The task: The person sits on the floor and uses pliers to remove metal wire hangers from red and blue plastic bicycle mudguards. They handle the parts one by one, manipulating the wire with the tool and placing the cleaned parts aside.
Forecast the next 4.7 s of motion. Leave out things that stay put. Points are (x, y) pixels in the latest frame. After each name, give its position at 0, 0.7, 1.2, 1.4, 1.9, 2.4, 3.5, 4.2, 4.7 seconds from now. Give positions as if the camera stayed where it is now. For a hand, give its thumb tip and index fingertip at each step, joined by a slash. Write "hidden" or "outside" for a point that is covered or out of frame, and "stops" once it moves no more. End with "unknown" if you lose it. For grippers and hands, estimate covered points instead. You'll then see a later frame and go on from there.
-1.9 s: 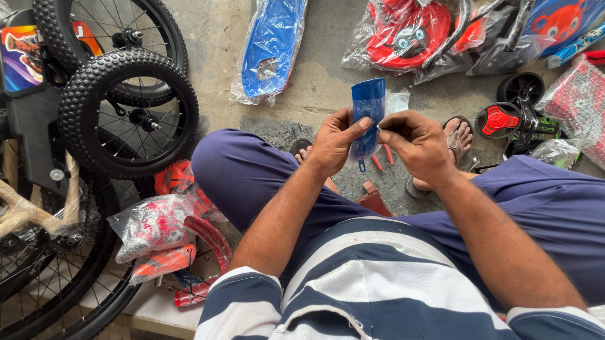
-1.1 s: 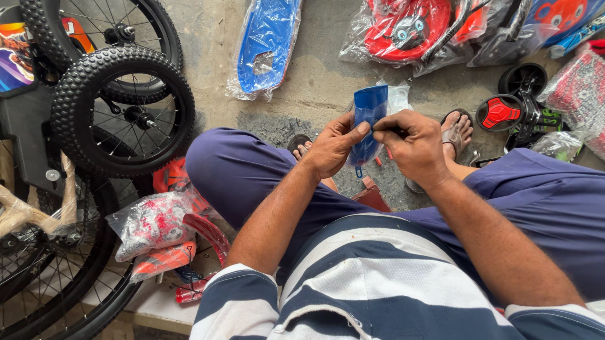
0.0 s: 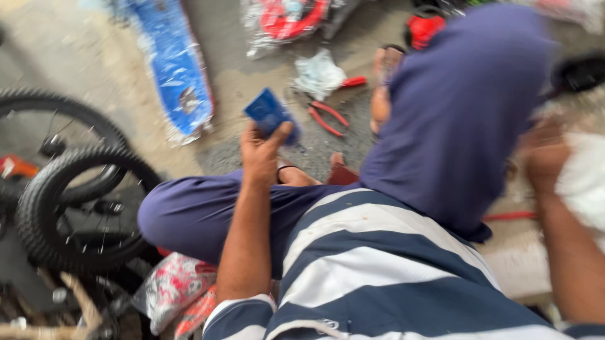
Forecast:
blue plastic mudguard in clear wrap: (271, 115) (268, 115) (268, 124) (274, 140) (262, 200) (243, 206) (221, 252) (202, 189) (220, 129)
black wire mudguard stay: hidden (508, 187) (477, 161) (457, 144) (337, 45) (187, 148) (219, 252) hidden hidden
left hand: (289, 126)/(280, 117) (286, 125)/(279, 118) (288, 135)/(279, 125) (293, 158)/(285, 143) (273, 223)/(268, 198) (249, 235)/(248, 202) (263, 284)/(235, 295) (241, 232)/(223, 226) (242, 165)/(236, 158)
right hand: (539, 89)/(554, 75) (497, 120)/(503, 114) (492, 100)/(498, 95) (487, 69)/(492, 64) (313, 57)/(308, 51) (249, 177)/(226, 159) (221, 253)/(181, 237) (264, 109)/(230, 101) (352, 107)/(352, 102)

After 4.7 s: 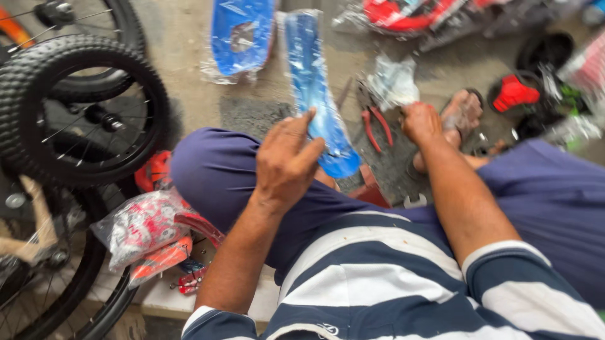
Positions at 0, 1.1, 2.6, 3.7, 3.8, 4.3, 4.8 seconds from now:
blue plastic mudguard in clear wrap: (315, 99) (317, 171) (313, 185) (314, 190) (317, 190) (320, 192) (325, 185)
black wire mudguard stay: hidden (361, 167) (353, 183) (351, 185) (352, 185) (343, 185) (348, 182)
left hand: (318, 147)/(319, 139) (324, 223)/(319, 214) (321, 240)/(315, 231) (323, 244)/(315, 234) (323, 246)/(315, 236) (322, 243)/(314, 235) (324, 241)/(315, 233)
right hand: (404, 122)/(405, 117) (340, 216)/(338, 207) (330, 232)/(333, 219) (328, 239)/(326, 222) (328, 243)/(325, 226) (324, 238)/(326, 223) (329, 235)/(327, 222)

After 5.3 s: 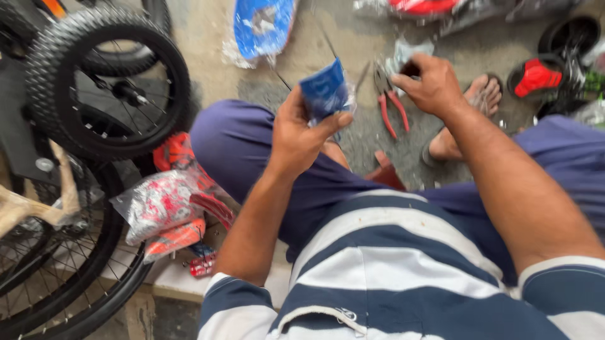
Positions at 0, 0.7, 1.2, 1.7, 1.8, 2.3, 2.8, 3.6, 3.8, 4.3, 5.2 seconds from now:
blue plastic mudguard in clear wrap: (326, 92) (331, 61) (329, 52) (330, 58) (331, 58) (333, 61) (344, 59) (340, 58) (346, 57) (337, 47) (286, 126)
black wire mudguard stay: (307, 71) (307, 33) (286, 24) (285, 26) (289, 18) (301, 26) (299, 31) (293, 23) (292, 18) (296, 54) (304, 135)
red-handled screwdriver: hidden hidden (383, 101) (371, 103) (384, 117) (384, 121) (367, 108) (391, 112) (373, 100) (385, 115) (375, 150)
left hand: (349, 124)/(335, 100) (350, 81)/(341, 67) (343, 68)/(331, 60) (341, 72)/(328, 64) (341, 73)/(328, 65) (345, 74)/(329, 65) (348, 76)/(336, 62) (348, 76)/(336, 63) (347, 77)/(339, 62) (360, 69)/(340, 53) (280, 174)/(241, 129)
right hand: (396, 87)/(402, 80) (415, 112)/(413, 110) (398, 123)/(393, 100) (385, 126)/(382, 105) (388, 123)/(382, 105) (393, 127)/(394, 108) (397, 130)/(398, 113) (397, 123)/(394, 105) (395, 123)/(393, 104) (391, 127)/(394, 112) (395, 114)/(401, 114)

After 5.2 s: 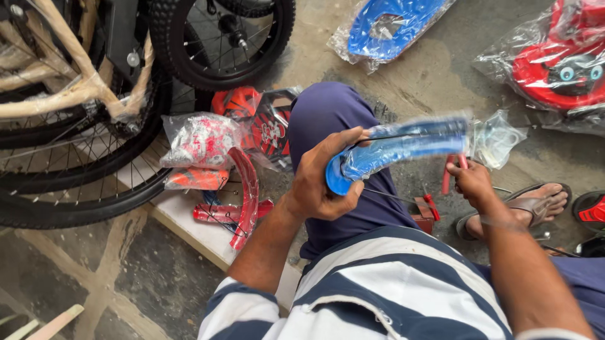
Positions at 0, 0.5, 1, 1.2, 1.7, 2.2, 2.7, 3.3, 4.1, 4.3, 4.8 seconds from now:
blue plastic mudguard in clear wrap: (397, 146) (388, 156) (404, 169) (403, 170) (406, 172) (405, 178) (407, 180) (406, 183) (413, 181) stops
black wire mudguard stay: (411, 162) (443, 183) (452, 184) (451, 186) (458, 190) (460, 193) (461, 196) (458, 197) (463, 205) (471, 207) (472, 212)
red-handled pliers: (455, 168) (562, 196) (462, 222) (459, 221) (444, 218) (450, 219) (460, 223) (459, 224) (470, 213) (459, 215) (453, 217)
left hand: (362, 184)/(357, 129) (387, 208)/(378, 145) (398, 206)/(405, 151) (396, 206)/(405, 151) (399, 208)/(412, 148) (402, 210)/(415, 150) (402, 210)/(416, 144) (400, 210)/(416, 137) (406, 215)/(424, 146) (410, 218)/(431, 153) (407, 228)/(431, 158)
right hand: (449, 168)/(453, 171) (529, 234)/(527, 218) (429, 229)/(427, 194) (423, 228)/(420, 192) (440, 240)/(438, 214) (441, 246)/(425, 197) (441, 249)/(426, 201) (437, 250)/(428, 197) (419, 239)/(448, 196) (437, 248)/(444, 205) (440, 256)/(440, 209)

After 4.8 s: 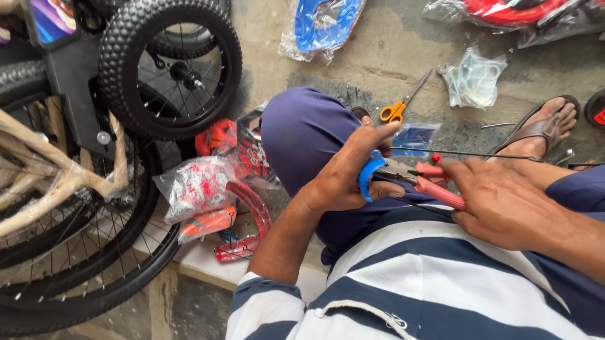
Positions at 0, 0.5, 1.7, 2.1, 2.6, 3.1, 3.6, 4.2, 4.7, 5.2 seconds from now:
blue plastic mudguard in clear wrap: (392, 153) (393, 147) (389, 158) (390, 156) (390, 159) (367, 146) (429, 179) (432, 184) (436, 193) (421, 181)
black wire mudguard stay: (458, 159) (454, 152) (455, 167) (452, 163) (453, 165) (361, 91) (435, 101) (434, 107) (441, 121) (440, 115)
red-handled pliers: (420, 178) (417, 168) (416, 185) (413, 178) (416, 185) (523, 130) (447, 112) (421, 104) (418, 116) (422, 118)
left hand: (402, 198)/(396, 121) (402, 191)/(387, 110) (398, 202)/(386, 153) (399, 196)/(384, 148) (398, 203)/(387, 151) (321, 140)/(328, 114) (343, 93)/(391, 110) (341, 94)/(395, 108) (350, 95)/(398, 115) (356, 94)/(388, 112)
right hand: (455, 210)/(439, 163) (423, 201)/(453, 135) (457, 221)/(436, 164) (454, 208)/(454, 149) (459, 228)/(447, 191) (514, 175)/(509, 160) (489, 156)/(495, 95) (482, 153)/(444, 81) (488, 98)/(484, 51) (492, 120)/(493, 79)

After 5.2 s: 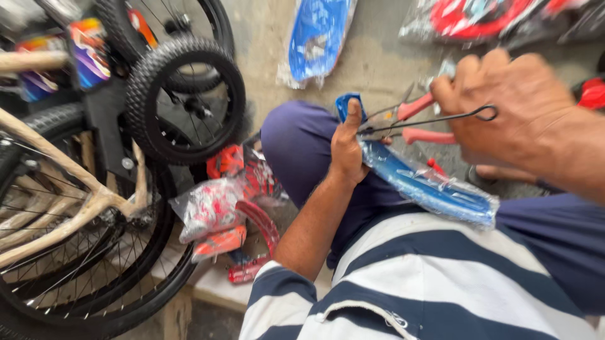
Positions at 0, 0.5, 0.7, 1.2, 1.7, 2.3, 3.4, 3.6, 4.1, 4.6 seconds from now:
blue plastic mudguard in clear wrap: (411, 178) (422, 175) (425, 186) (419, 157) (144, 216) (210, 250) (273, 249) (273, 249) hidden hidden
black wire mudguard stay: (425, 118) (407, 107) (411, 108) (425, 92) (153, 168) (190, 226) (254, 226) hidden hidden hidden
red-handled pliers: (406, 119) (397, 112) (398, 113) (411, 99) (431, 75) (415, 136) (411, 154) stops
small clear bag of hardware: (433, 76) (433, 76) (433, 76) (433, 76) (433, 76) (433, 76) (433, 76) (554, 86) outside outside
left hand: (347, 103)/(378, 118) (341, 94)/(391, 107) (345, 93)/(392, 111) (345, 87)/(375, 104) (112, 222)/(132, 205) (234, 233)/(198, 244) (250, 234)/(236, 239) (241, 220)/(230, 225) (382, 74)/(370, 65) (438, 100)/(428, 78)
right hand: (467, 117)/(463, 81) (426, 103)/(439, 56) (424, 97)/(458, 59) (462, 89)/(452, 52) (438, 106)/(455, 101) (422, 154)/(430, 136) (438, 133)/(438, 117) (443, 131)/(450, 114) (472, 124)/(490, 108) (435, 125)/(437, 109)

